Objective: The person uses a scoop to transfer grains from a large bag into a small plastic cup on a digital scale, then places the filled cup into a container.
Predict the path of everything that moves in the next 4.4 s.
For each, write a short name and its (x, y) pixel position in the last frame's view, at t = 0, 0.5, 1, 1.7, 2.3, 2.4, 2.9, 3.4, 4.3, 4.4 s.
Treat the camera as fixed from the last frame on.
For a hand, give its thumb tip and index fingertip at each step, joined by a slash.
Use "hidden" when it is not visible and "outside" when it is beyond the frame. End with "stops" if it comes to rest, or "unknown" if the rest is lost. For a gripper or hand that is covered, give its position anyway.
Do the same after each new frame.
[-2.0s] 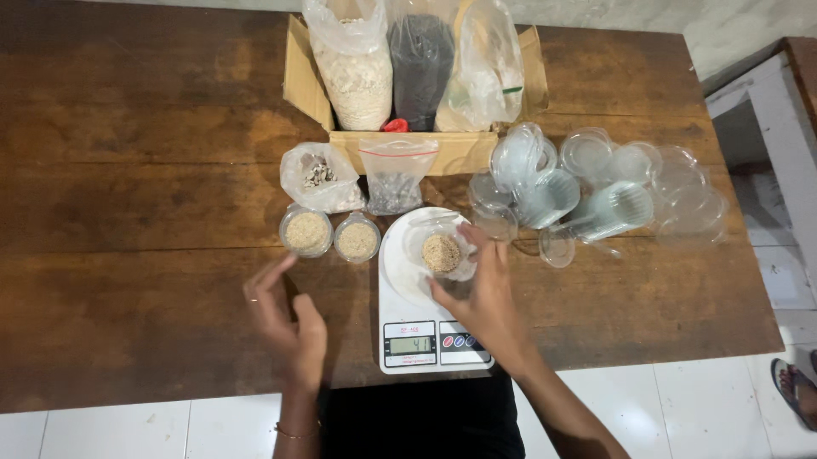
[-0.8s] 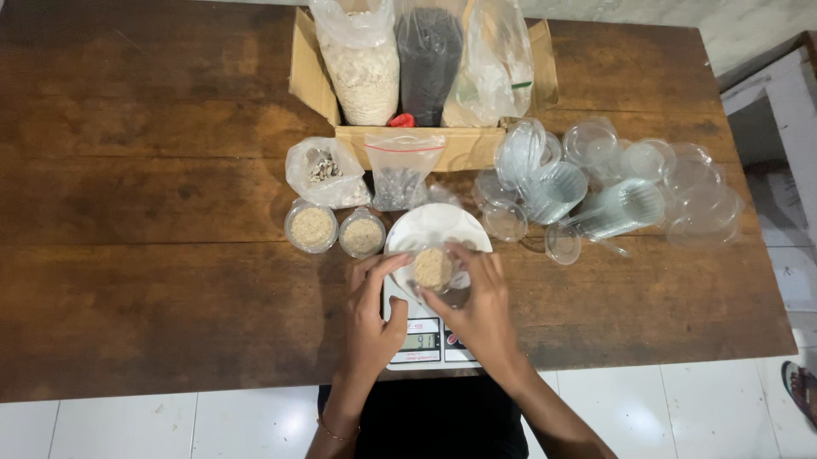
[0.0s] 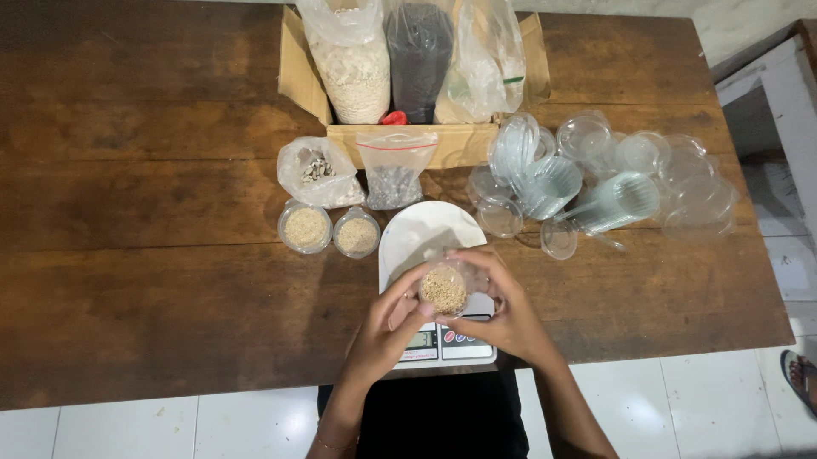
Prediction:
clear lidded plastic cup of grains: (443, 288) (438, 291) (437, 290) (451, 297) (447, 297) (443, 297) (371, 238) (355, 233) (358, 226) (358, 226)
left hand: (432, 307)/(436, 264) (429, 294)/(435, 263) (427, 296)/(433, 263) (445, 295)/(446, 273) (441, 296)/(442, 274) (437, 296)/(438, 272) (346, 278)/(349, 250) (348, 286)/(335, 252) (342, 294)/(349, 271) (355, 289)/(368, 274)
right hand: (441, 323)/(451, 255) (436, 323)/(441, 277) (439, 315)/(438, 286) (456, 287)/(440, 271) (453, 288)/(437, 274) (450, 287)/(436, 268) (389, 222)/(384, 217) (366, 214)/(362, 206) (463, 275)/(460, 267) (545, 254)/(551, 264)

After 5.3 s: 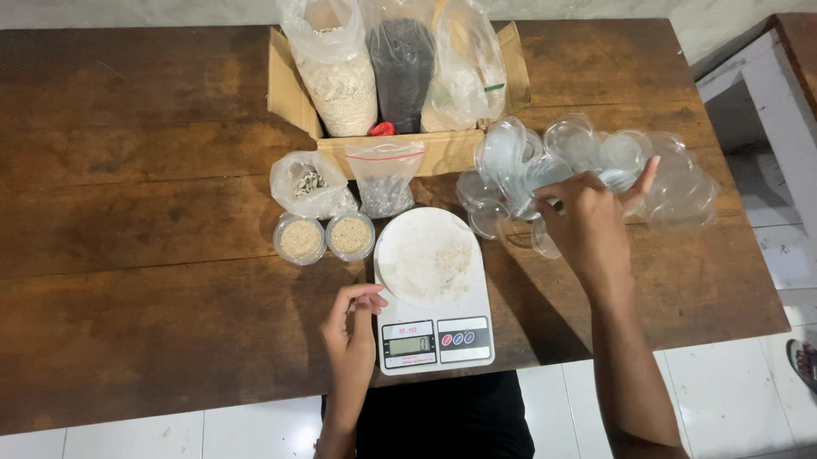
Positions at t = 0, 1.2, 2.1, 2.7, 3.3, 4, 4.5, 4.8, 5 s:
clear plastic cup with hinged lid: hidden (422, 277) (429, 270) (431, 261) (435, 260) (438, 261) (433, 256) stops
left hand: (364, 302)/(380, 294) (447, 312)/(398, 258) (436, 301)/(407, 245) (421, 288)/(394, 235) (420, 288)/(393, 236) (417, 285)/(393, 237) (355, 291)/(370, 282) (338, 292)/(357, 283) (334, 292)/(354, 285)
right hand: (535, 207)/(535, 204) (463, 312)/(463, 266) (436, 304)/(461, 241) (429, 286)/(446, 262) (429, 288)/(445, 268) (443, 291)/(455, 275) (488, 336)/(478, 348) (487, 342)/(485, 354) (480, 346)/(483, 359)

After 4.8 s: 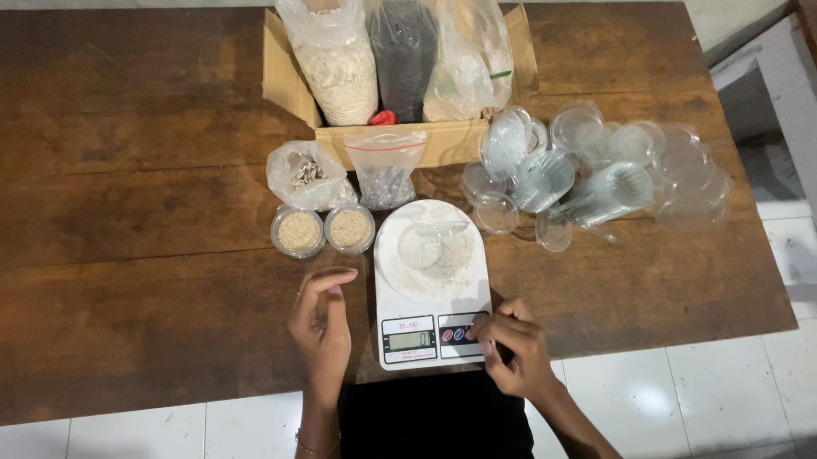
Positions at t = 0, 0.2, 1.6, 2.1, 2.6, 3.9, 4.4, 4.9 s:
green plastic scoop: (495, 75) (495, 75) (481, 45) (471, 52) (477, 55) (548, 51) (549, 156) (507, 250)
right hand: (486, 340)/(484, 351) (478, 344)/(481, 356) (492, 46)/(486, 44) (490, 51)/(497, 72) (483, 47)/(499, 82) (605, 30)/(580, 46) (604, 133)/(580, 144) (553, 233)/(537, 240)

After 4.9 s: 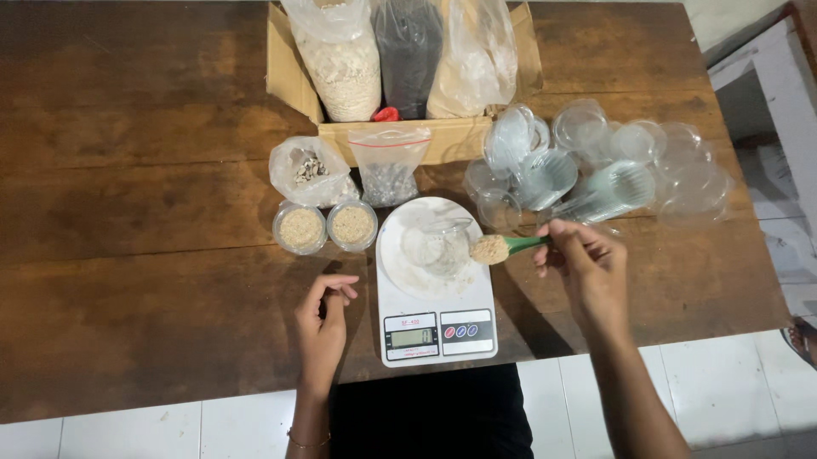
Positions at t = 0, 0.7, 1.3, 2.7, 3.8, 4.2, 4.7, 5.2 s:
green plastic scoop: (509, 245) (465, 248) (473, 249) (494, 73) (536, 32) (543, 117) (502, 246) (468, 249)
right hand: (555, 227)/(539, 235) (498, 250)/(489, 245) (510, 262)/(502, 263) (505, 67)/(499, 98) (587, 21)/(567, 26) (598, 106)/(575, 110) (549, 241)/(532, 241) (500, 252)/(490, 248)

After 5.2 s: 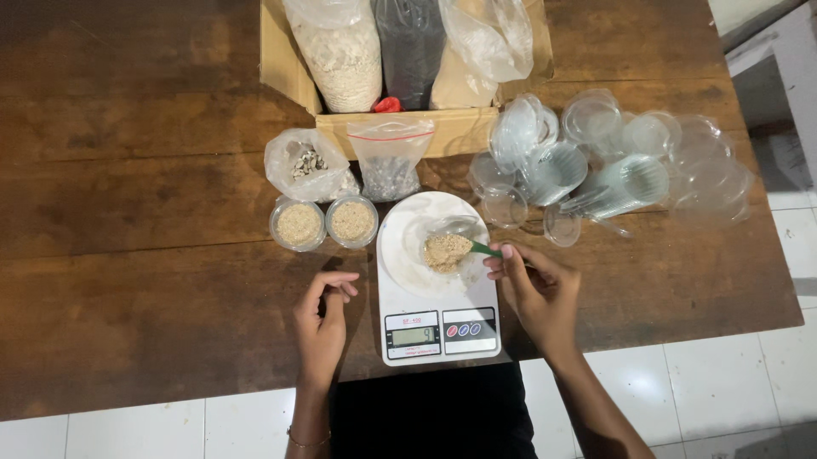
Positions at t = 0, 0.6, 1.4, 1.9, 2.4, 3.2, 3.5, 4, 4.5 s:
green plastic scoop: (470, 247) (463, 246) (569, 36) (504, 51) (508, 40) (514, 23) (541, 17) (574, 68) (552, 221)
right hand: (504, 252)/(493, 246) (499, 262)/(488, 257) (639, 41)/(614, 35) (508, 59)/(528, 83) (509, 58)/(518, 80) outside/(538, 12) outside/(566, 4) (635, 49)/(612, 62) (602, 212)/(584, 214)

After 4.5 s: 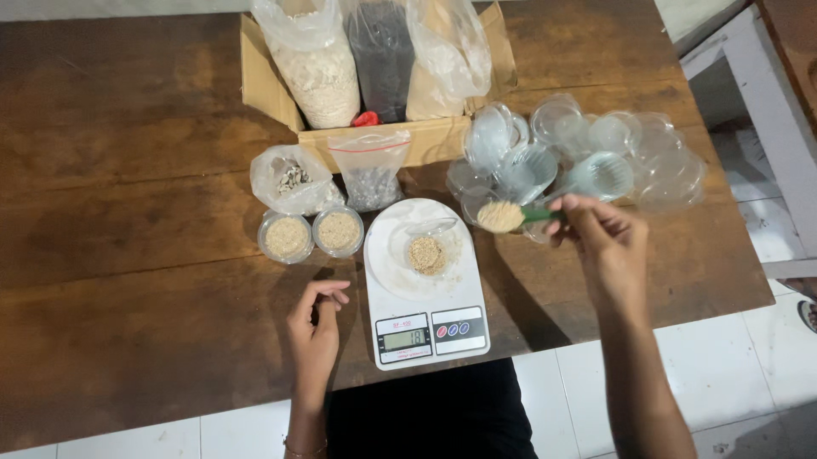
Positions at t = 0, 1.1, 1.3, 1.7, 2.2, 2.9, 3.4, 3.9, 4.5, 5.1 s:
green plastic scoop: (523, 215) (451, 240) (443, 258) (451, 245) (475, 248) (478, 40) (472, 60) (468, 66) (494, 50) (538, 91)
right hand: (568, 204)/(552, 207) (483, 253)/(473, 254) (474, 259)/(466, 252) (482, 256)/(475, 259) (525, 254)/(509, 262) (510, 18)/(499, 24) (481, 61)/(473, 78) (464, 52)/(470, 80) (532, 34)/(520, 41) (594, 83)/(575, 87)

